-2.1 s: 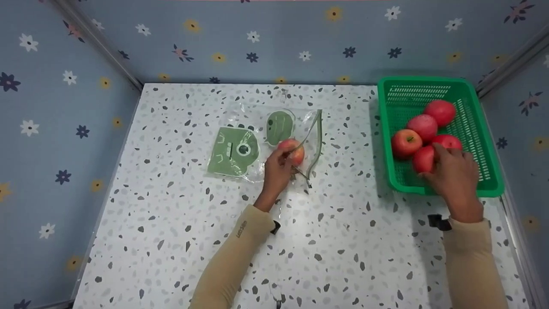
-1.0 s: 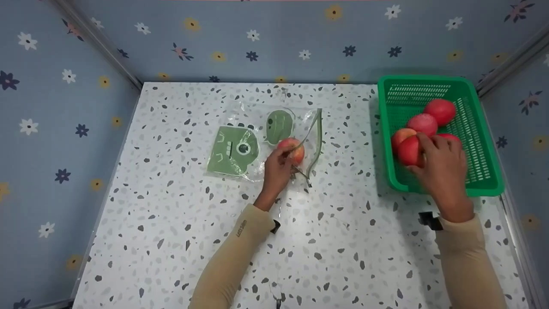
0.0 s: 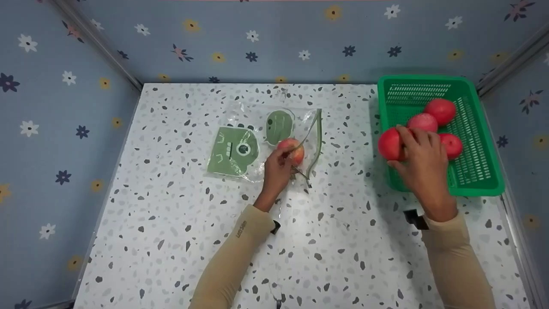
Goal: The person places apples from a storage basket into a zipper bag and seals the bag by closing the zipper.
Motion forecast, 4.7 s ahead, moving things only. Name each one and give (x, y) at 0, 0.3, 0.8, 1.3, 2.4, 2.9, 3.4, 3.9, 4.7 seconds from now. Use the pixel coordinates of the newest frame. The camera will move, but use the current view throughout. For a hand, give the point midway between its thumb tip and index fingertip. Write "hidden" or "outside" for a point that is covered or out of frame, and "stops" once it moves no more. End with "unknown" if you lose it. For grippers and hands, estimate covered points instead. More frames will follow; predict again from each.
red apple: (393, 145) (384, 145) (371, 146) (357, 149) (326, 149) (321, 148) (316, 145) (314, 141) (309, 139)
right hand: (387, 141) (378, 141) (365, 143) (351, 145) (320, 146) (315, 145) (310, 141) (309, 136) (306, 134)

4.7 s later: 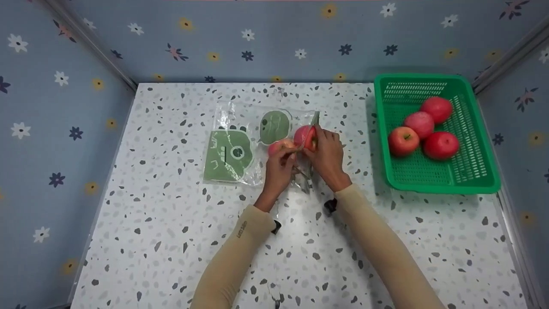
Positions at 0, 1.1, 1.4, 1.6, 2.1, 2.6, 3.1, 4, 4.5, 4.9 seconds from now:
right hand: (303, 133) (302, 134) (303, 136) (307, 138) (327, 140) (352, 135) (379, 133) (402, 138) (407, 137) (409, 134)

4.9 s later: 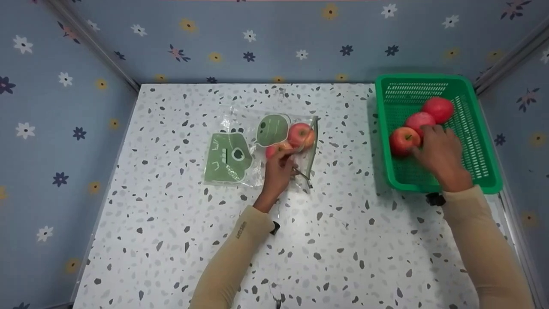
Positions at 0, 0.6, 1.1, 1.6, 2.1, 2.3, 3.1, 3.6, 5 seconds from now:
red-yellow apple: (405, 142) (405, 142) (405, 142) (403, 141) (402, 142) (403, 142) (406, 136) (408, 133) (391, 125)
right hand: (410, 134) (408, 133) (403, 135) (397, 139) (396, 141) (395, 141) (397, 134) (402, 130) (383, 122)

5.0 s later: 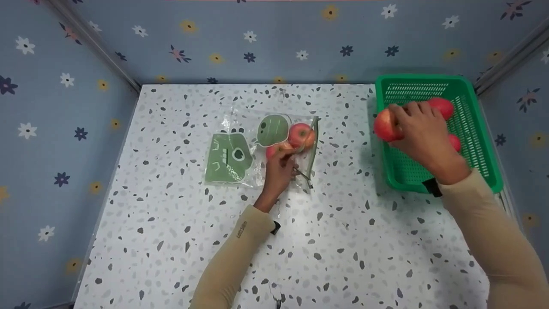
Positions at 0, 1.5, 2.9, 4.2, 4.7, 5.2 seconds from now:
red-yellow apple: (390, 125) (344, 148) (320, 156) (308, 155) (303, 155) (301, 155)
right hand: (383, 123) (338, 145) (312, 152) (301, 149) (297, 149) (294, 150)

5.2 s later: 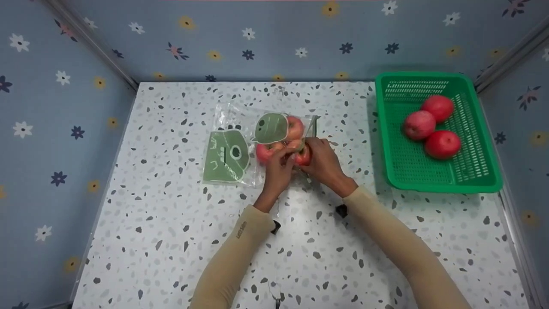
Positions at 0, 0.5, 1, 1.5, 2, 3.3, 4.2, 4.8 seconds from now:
right hand: (293, 148) (297, 150) (294, 151) (293, 149) (314, 148) (412, 128) (436, 128) (441, 134)

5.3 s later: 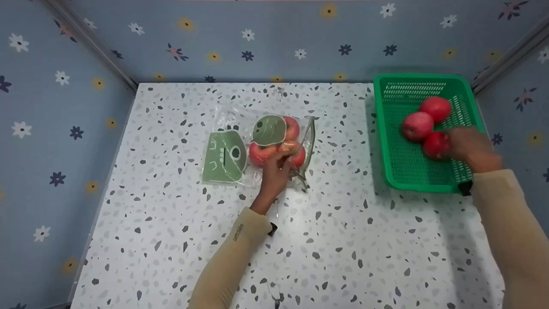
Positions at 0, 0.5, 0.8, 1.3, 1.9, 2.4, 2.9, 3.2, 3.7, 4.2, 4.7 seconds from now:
deep red apple: (439, 145) (438, 145) (438, 144) (438, 145) (439, 147) (442, 147) (440, 139) (432, 134) (416, 130) (397, 133) (371, 138)
right hand: (434, 144) (433, 144) (433, 143) (430, 140) (434, 146) (437, 145) (435, 136) (428, 131) (412, 128) (390, 129) (364, 135)

